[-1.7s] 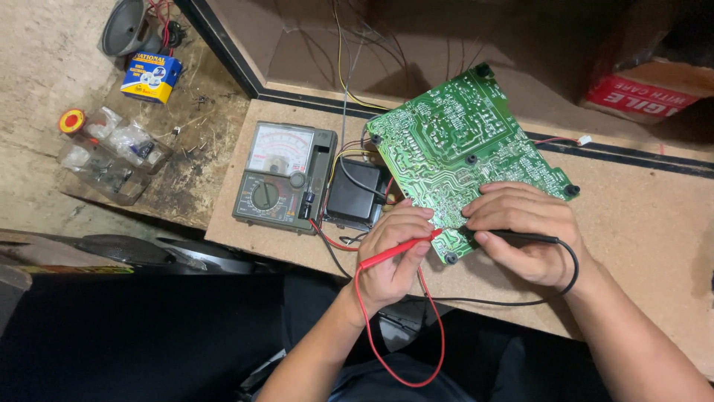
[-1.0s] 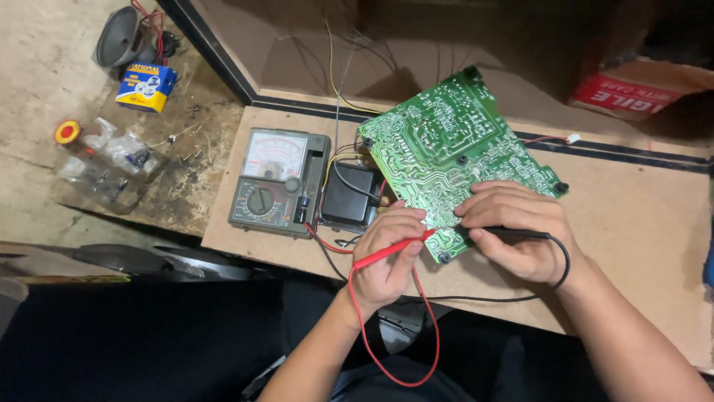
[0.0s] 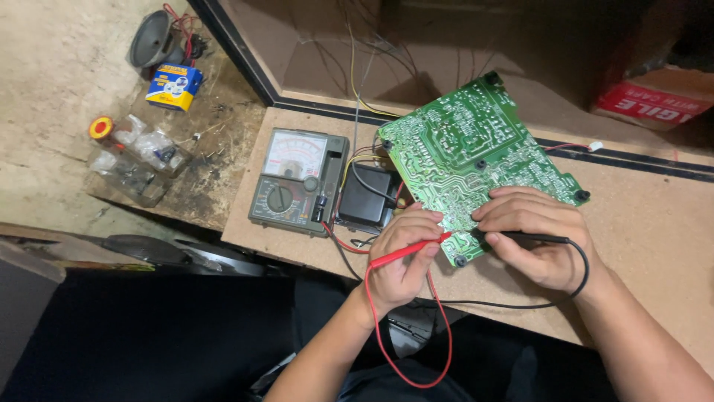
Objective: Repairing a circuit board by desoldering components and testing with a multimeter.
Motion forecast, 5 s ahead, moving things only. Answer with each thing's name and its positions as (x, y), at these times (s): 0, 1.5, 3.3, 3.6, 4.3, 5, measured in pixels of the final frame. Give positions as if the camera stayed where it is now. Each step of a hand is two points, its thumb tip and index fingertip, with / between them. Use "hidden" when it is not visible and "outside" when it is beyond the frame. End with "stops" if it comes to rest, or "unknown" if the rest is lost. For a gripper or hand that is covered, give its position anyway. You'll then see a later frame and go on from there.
blue and yellow desoldering pump: hidden outside (255, 193) (299, 153) (294, 158) (305, 165)
orange-handled soldering iron: hidden hidden hidden outside (546, 336) (538, 337)
left hand: (435, 244)/(438, 234) outside/(532, 371) (303, 174)/(303, 145) (275, 167)/(327, 116) (284, 183)/(318, 122) (296, 194)/(327, 129)
right hand: (483, 236)/(483, 236) outside unknown

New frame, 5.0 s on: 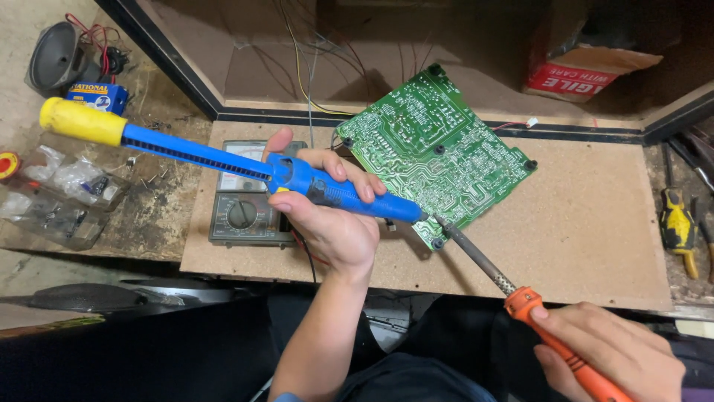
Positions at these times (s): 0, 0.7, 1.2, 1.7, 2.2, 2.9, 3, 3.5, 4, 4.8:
blue and yellow desoldering pump: (281, 174) (280, 175) (282, 178) (285, 179) (288, 178) (304, 181) (307, 177) (313, 156) (518, 378) (498, 324)
orange-handled soldering iron: (524, 305) (518, 307) (515, 310) (513, 311) (512, 310) (522, 307) (522, 306) (542, 311) (666, 264) (609, 261)
left hand: (272, 206)/(290, 134) (271, 207)/(289, 134) (273, 210)/(291, 137) (277, 211)/(294, 137) (282, 213)/(296, 137) (299, 225)/(312, 140) (304, 233)/(315, 135) (310, 182)/(336, 122) outside/(518, 363) (502, 375)/(511, 308)
right hand: (531, 338)/(532, 312) (530, 338)/(520, 320) (547, 361)/(509, 324) (531, 364)/(512, 322) (529, 356)/(508, 329) (533, 359)/(518, 327) (531, 362)/(518, 327) (552, 363)/(542, 334) (659, 271)/(673, 285) (663, 307)/(632, 269)

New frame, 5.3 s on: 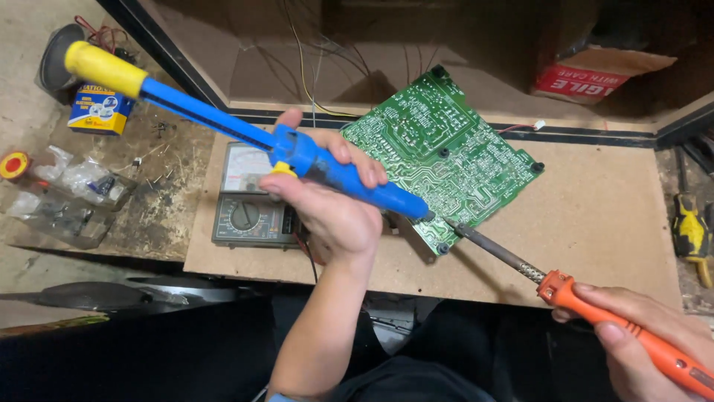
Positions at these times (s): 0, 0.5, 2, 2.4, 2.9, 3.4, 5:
blue and yellow desoldering pump: (286, 147) (298, 159) (291, 170) (292, 169) (293, 170) (305, 164) (565, 394)
orange-handled soldering iron: (557, 289) (551, 290) (555, 290) (552, 290) (550, 290) (550, 290) (615, 330)
left hand: (260, 189)/(302, 114) (286, 208)/(316, 127) (280, 217)/(311, 137) (281, 219)/(311, 139) (281, 219)/(311, 139) (290, 211)/(324, 130) outside/(591, 386)
right hand: (597, 313)/(579, 290) (584, 322)/(571, 292) (595, 317)/(584, 284) (590, 314)/(571, 287) (586, 316)/(569, 284) (587, 314)/(571, 286) outside/(615, 354)

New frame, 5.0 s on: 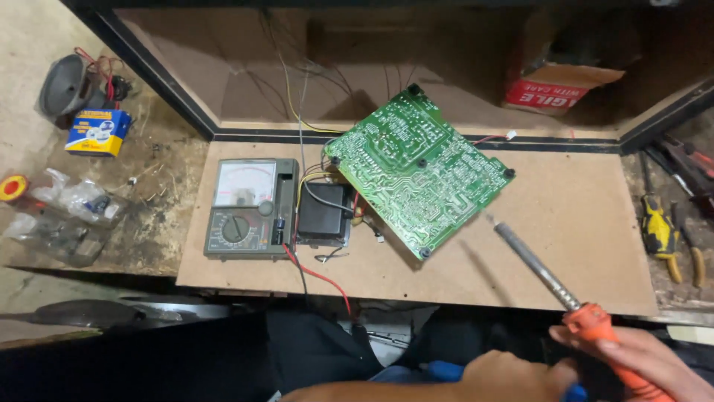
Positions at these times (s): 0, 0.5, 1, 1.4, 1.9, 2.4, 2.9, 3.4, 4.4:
blue and yellow desoldering pump: (547, 385) (264, 208) (270, 203) (241, 217) (255, 207) (260, 207) (265, 209) stops
orange-handled soldering iron: (589, 322) (625, 275) (586, 298) (553, 269) (538, 276) (531, 279) (514, 297) (523, 296) (517, 296)
left hand: (568, 399)/(572, 377) (200, 202)/(256, 173) (203, 195)/(254, 164) (212, 262)/(249, 180) (232, 248)/(262, 176) (238, 248)/(269, 177) (247, 251)/(275, 179) stops
right hand: outside/(590, 344) (611, 283)/(603, 288) (602, 353)/(551, 306) (585, 292)/(581, 261) (568, 294)/(559, 266) (563, 303)/(551, 272) (533, 323)/(535, 295) (549, 320)/(548, 291) (535, 322)/(535, 295)

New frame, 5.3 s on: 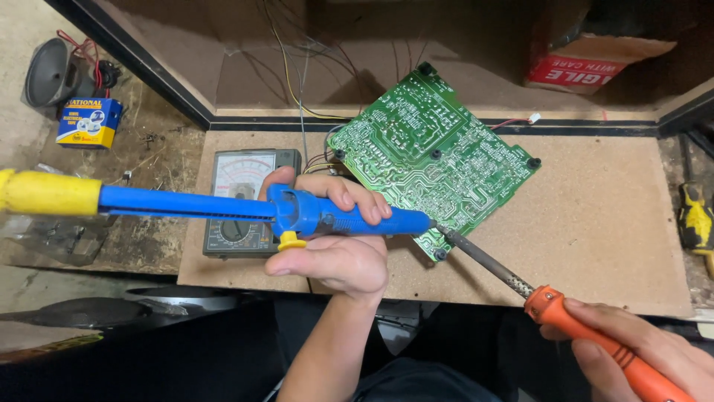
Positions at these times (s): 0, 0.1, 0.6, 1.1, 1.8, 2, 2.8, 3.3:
blue and yellow desoldering pump: (282, 210) (283, 210) (301, 272) (525, 393) (295, 235) (310, 220) (376, 229) (375, 227)
orange-handled soldering iron: (544, 305) (544, 305) (651, 306) (598, 325) (705, 298) (645, 324) (574, 281) (567, 282)
left hand: (270, 269)/(295, 171) (273, 248)/(302, 169) (278, 324)/(345, 241) outside/(551, 381) (245, 210)/(290, 198) (242, 187)/(285, 182) (405, 227)/(364, 196) (403, 227)/(361, 193)
right hand: (575, 337)/(565, 302) (574, 335)/(568, 303) (694, 321)/(660, 316) (610, 356)/(586, 340) (709, 379)/(707, 321) (663, 387)/(654, 340) (613, 306)/(601, 271) (607, 310)/(587, 272)

